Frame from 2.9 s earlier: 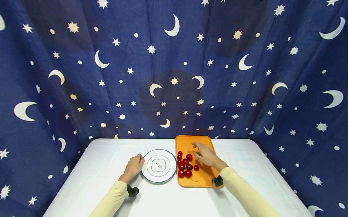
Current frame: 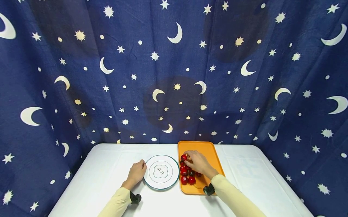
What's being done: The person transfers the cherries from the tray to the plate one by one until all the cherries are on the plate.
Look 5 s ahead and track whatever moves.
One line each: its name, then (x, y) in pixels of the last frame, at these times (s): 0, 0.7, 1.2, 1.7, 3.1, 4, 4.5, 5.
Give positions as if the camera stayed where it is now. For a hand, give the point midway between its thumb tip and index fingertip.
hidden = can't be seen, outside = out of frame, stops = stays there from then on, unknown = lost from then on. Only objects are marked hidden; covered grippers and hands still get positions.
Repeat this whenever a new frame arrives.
large red cherry: (184, 158) (177, 161) (173, 163) (170, 164) stops
right hand: (190, 159) (182, 162) (180, 165) (177, 166) (185, 161) (189, 159) (190, 158) (187, 156)

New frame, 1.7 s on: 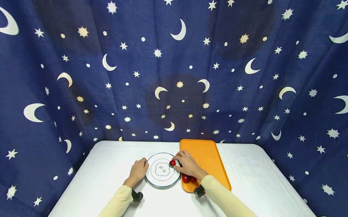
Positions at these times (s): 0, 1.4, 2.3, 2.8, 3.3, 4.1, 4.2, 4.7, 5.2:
small red cherry: hidden (184, 157) (188, 156) (189, 154) (184, 155) (176, 156) (175, 157) (173, 160) (173, 160)
right hand: (179, 164) (187, 159) (191, 157) (192, 156) (189, 154) (182, 156) (182, 156) stops

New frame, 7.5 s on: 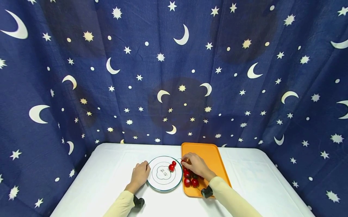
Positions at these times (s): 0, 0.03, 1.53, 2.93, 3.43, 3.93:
small red cherry: (184, 161) (184, 161) (176, 167) stops
right hand: (187, 163) (187, 163) (185, 163) (196, 169) stops

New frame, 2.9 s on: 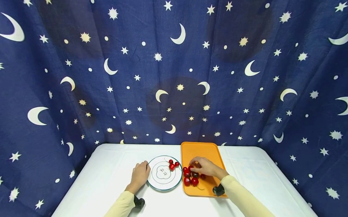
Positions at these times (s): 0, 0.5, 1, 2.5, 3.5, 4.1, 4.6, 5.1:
large deep red cherry: (191, 168) (191, 168) (191, 165) (181, 161) (175, 163) stops
right hand: (196, 168) (195, 168) (194, 166) (185, 162) (180, 164) (179, 164) (186, 163) (192, 166)

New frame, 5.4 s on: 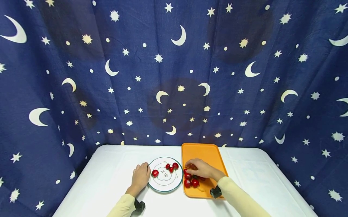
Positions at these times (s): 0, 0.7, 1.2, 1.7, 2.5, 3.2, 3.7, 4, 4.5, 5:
small red cherry: (185, 171) (186, 171) (188, 168) (189, 163) (182, 163) (178, 166) (177, 166) (177, 167) (175, 170) (175, 170)
right hand: (191, 170) (190, 171) (193, 170) (193, 164) (187, 165) (182, 168) (181, 168) (182, 167) (189, 163) (194, 168)

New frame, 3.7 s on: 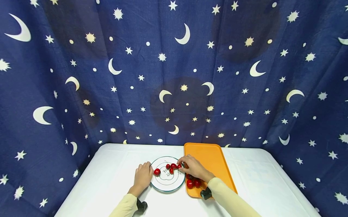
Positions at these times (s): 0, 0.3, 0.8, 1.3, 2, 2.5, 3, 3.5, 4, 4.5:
large red cherry: (190, 176) (190, 176) (190, 176) (190, 176) (190, 176) (190, 175) (189, 166) (185, 166) (181, 166) (180, 167)
right hand: (184, 168) (184, 167) (192, 163) (197, 168) (194, 176) (195, 176) (193, 168) (190, 167) (187, 167) (187, 165)

